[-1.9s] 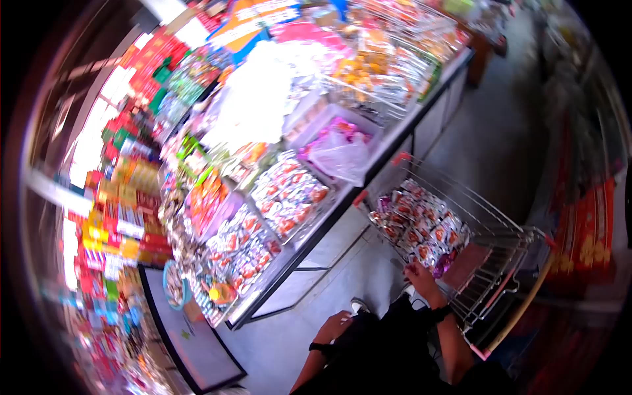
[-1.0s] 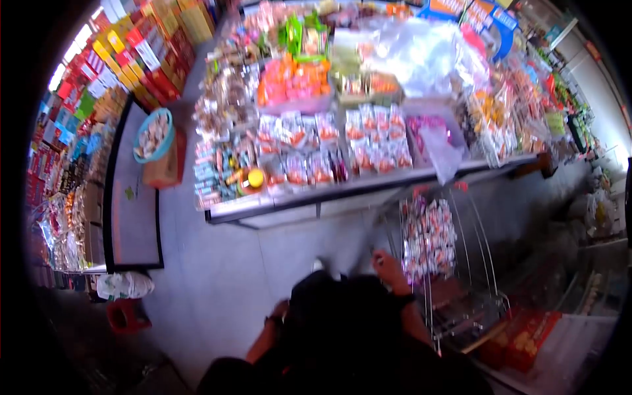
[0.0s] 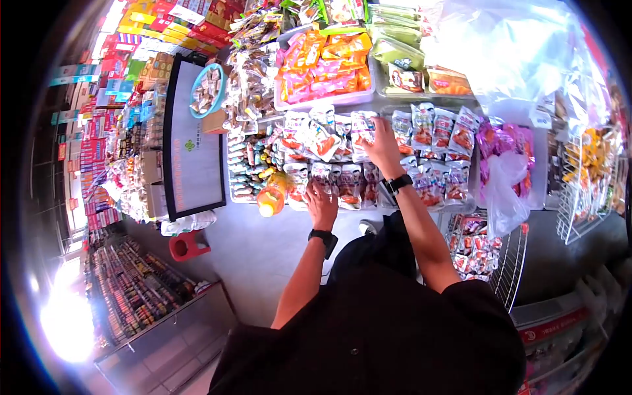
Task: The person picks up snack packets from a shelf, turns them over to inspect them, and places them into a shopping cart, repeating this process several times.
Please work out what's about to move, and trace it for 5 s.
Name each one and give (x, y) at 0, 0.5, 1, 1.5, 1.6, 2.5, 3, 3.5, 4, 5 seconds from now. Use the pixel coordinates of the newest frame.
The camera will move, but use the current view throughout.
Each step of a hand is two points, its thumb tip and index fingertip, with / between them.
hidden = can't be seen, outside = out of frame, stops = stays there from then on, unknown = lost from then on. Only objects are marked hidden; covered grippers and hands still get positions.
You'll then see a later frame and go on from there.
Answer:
white and purple snack packet: (322, 180) (312, 177) (285, 232) (291, 317) (322, 341) (392, 378) (468, 290) (491, 245) hidden hidden
white and purple snack packet: (363, 132) (360, 138) (345, 241) (339, 357) (355, 385) (391, 382) (453, 307) (467, 255) hidden hidden
left hand: (333, 193)/(314, 179) (315, 185)/(311, 180) (267, 230)/(285, 238) (286, 329)/(292, 338) (315, 351)/(319, 353) (393, 389)/(389, 389) (472, 296)/(471, 291) (489, 242)/(486, 236) (403, 319)/(405, 313) (318, 219)/(302, 203)
right hand: (362, 139)/(373, 118) (357, 138)/(367, 121) (344, 239)/(356, 214) (342, 377)/(348, 359) outside outside/(409, 389) (471, 310)/(468, 304) (464, 273)/(465, 270) (444, 318)/(441, 314) (325, 188)/(332, 176)

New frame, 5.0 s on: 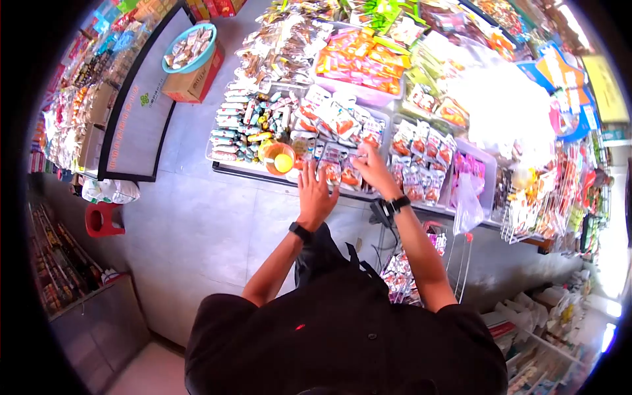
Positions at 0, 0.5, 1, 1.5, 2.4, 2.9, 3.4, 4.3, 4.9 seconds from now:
white and gold snack packet: (341, 120) (330, 115) (409, 176) (435, 248) (446, 195) (458, 306) (431, 380) (429, 352) (429, 282)
white and gold snack packet: hidden hidden (336, 161) (346, 147) (425, 178) (448, 283) (441, 336) (422, 330) (428, 263)
left hand: (335, 187)/(323, 167) (321, 162)/(323, 145) (324, 160)/(332, 144) (343, 162)/(335, 142) (419, 196)/(423, 181) (448, 290)/(464, 279) (443, 331)/(451, 329) (433, 330)/(432, 323) (432, 259)/(435, 250)
right hand: (352, 158)/(358, 150) (329, 126)/(343, 112) (399, 181)/(400, 174) (426, 248)/(428, 239) (442, 202)/(440, 195) (455, 308)/(458, 302) (427, 382)/(433, 370) (428, 355)/(429, 347) (432, 285)/(429, 282)

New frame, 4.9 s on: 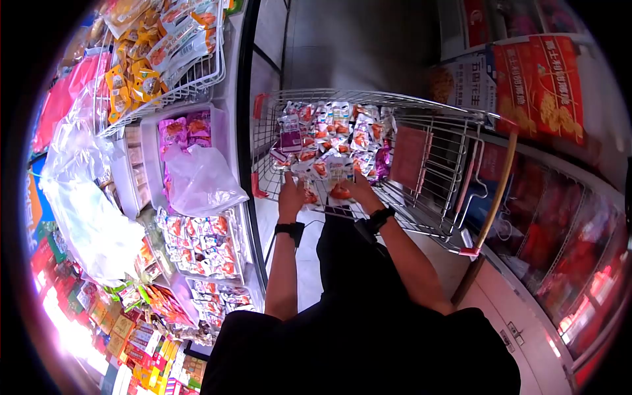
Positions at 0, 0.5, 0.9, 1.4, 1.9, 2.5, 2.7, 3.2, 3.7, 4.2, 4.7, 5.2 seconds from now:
white and gold snack packet: (339, 181) (310, 162) hidden hidden hidden hidden hidden hidden hidden hidden hidden hidden
white and gold snack packet: (308, 184) (281, 161) hidden hidden hidden hidden hidden hidden hidden hidden hidden hidden
white and purple snack packet: hidden hidden hidden (221, 265) (221, 265) (221, 265) (218, 268) (225, 278) (343, 374) (380, 329) (324, 234) (291, 175)
white and purple snack packet: hidden hidden hidden (219, 254) (219, 254) (219, 254) (218, 262) (238, 293) (392, 358) (415, 329) (392, 249) (324, 154)
left hand: (302, 180)/(290, 173) (295, 177)/(284, 166) (316, 249)/(303, 239) (338, 314)/(332, 310) (253, 305)/(247, 301) (219, 272)/(210, 274) (216, 275)/(210, 277) (211, 292)/(211, 286) outside/(368, 386) (386, 353)/(388, 340) (323, 252)/(336, 241) (288, 179)/(282, 169)
right hand: (340, 181)/(340, 172) (319, 151)/(322, 140) (361, 218)/(352, 216) (327, 316)/(322, 312) (248, 282)/(239, 274) (217, 264)/(209, 251) (214, 269)/(209, 256) (235, 304)/(232, 291) (402, 368)/(377, 369) (424, 341)/(426, 330) (400, 259)/(393, 250) (327, 149)/(327, 149)

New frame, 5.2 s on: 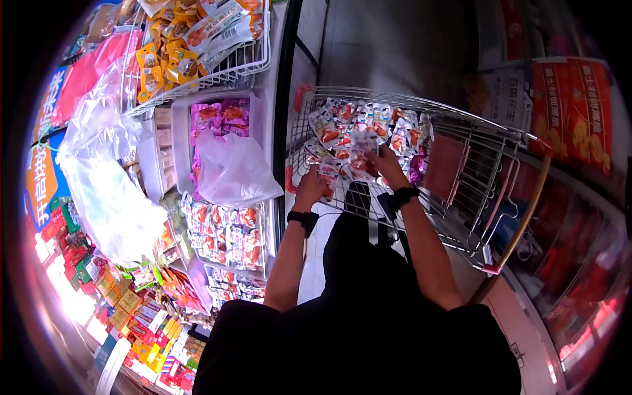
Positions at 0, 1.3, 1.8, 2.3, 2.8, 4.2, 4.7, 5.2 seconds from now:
white and purple snack packet: (263, 309) (263, 309) (263, 309) (262, 306) (243, 323) (367, 196) (343, 175) hidden
white and purple snack packet: (254, 289) (254, 289) (254, 289) (251, 293) (239, 309) (394, 179) (346, 142) hidden
left hand: (325, 178)/(318, 167) (313, 342)/(309, 338) (270, 324)/(259, 325) (262, 312)/(250, 311) (238, 336)/(240, 329) (370, 211)/(359, 194) (344, 171)/(336, 165) (355, 220)/(346, 207)
right hand: (367, 152)/(366, 152) (317, 319)/(311, 311) (268, 311)/(261, 303) (250, 298)/(249, 292) (244, 317)/(240, 312) (400, 182)/(402, 171) (347, 140)/(350, 132) (391, 197)/(387, 194)

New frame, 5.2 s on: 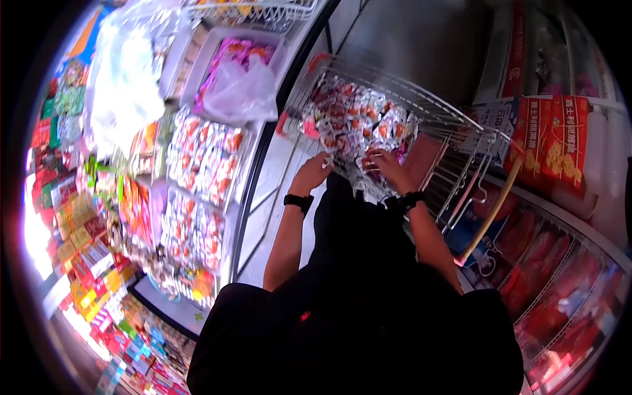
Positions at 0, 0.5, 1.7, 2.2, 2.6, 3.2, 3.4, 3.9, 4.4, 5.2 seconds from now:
white and purple snack packet: hidden hidden (196, 248) (187, 254) (197, 293) (347, 218) (350, 180) (343, 137) (350, 134) hidden
white and gold snack packet: hidden hidden (171, 232) (171, 229) (256, 249) (385, 199) (381, 171) (367, 140) (386, 142) hidden
left hand: (332, 166)/(327, 155) (295, 281)/(291, 271) (207, 247)/(199, 253) (189, 255)/(192, 251) (204, 277)/(204, 278) (331, 200)/(341, 196) (340, 163)/(347, 163) (338, 134)/(336, 133) (357, 155)/(355, 151) (294, 279)/(292, 275)
right hand: (370, 155)/(367, 154) (308, 209)/(304, 208) (180, 232)/(177, 224) (179, 226)/(179, 223) (259, 249)/(239, 250) (401, 210)/(396, 203) (397, 181)/(395, 169) (371, 145)/(374, 142) (381, 164)/(382, 158) (310, 244)/(305, 236)

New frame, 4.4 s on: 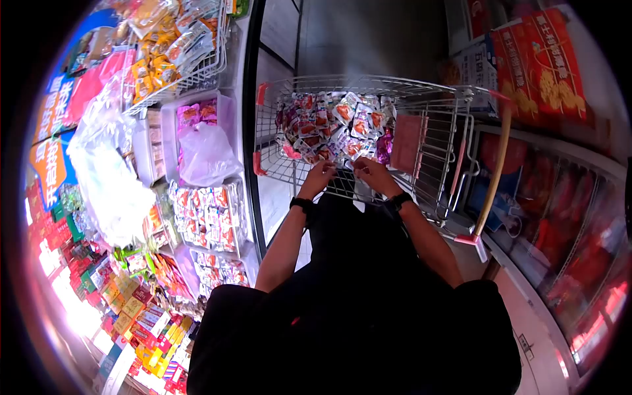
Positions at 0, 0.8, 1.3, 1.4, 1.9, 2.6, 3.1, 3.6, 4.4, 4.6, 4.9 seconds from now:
white and purple snack packet: hidden hidden (221, 250) (221, 250) (214, 248) (214, 240) (208, 292) (294, 284) (333, 193) (317, 169) (296, 153)
white and purple snack packet: hidden hidden (212, 206) (212, 206) (208, 203) (177, 224) (250, 313) (357, 273) (359, 193) (333, 171) (314, 154)
left hand: (332, 169)/(331, 165) (311, 300)/(309, 297) (249, 289)/(254, 285) (232, 279)/(235, 274) (213, 247)/(214, 249) (210, 243)/(210, 242) (188, 297)/(190, 297) (280, 303)/(286, 291) (330, 197)/(331, 190) (314, 172)/(312, 168) (295, 158)/(294, 154)
right hand: (355, 171)/(356, 164) (308, 271)/(302, 265) (245, 267)/(242, 259) (230, 254)/(227, 245) (222, 220)/(218, 206) (185, 228)/(189, 225) (234, 305)/(236, 310) (367, 266)/(356, 265) (360, 204)/(365, 181) (334, 177)/(336, 170) (314, 156)/(320, 151)

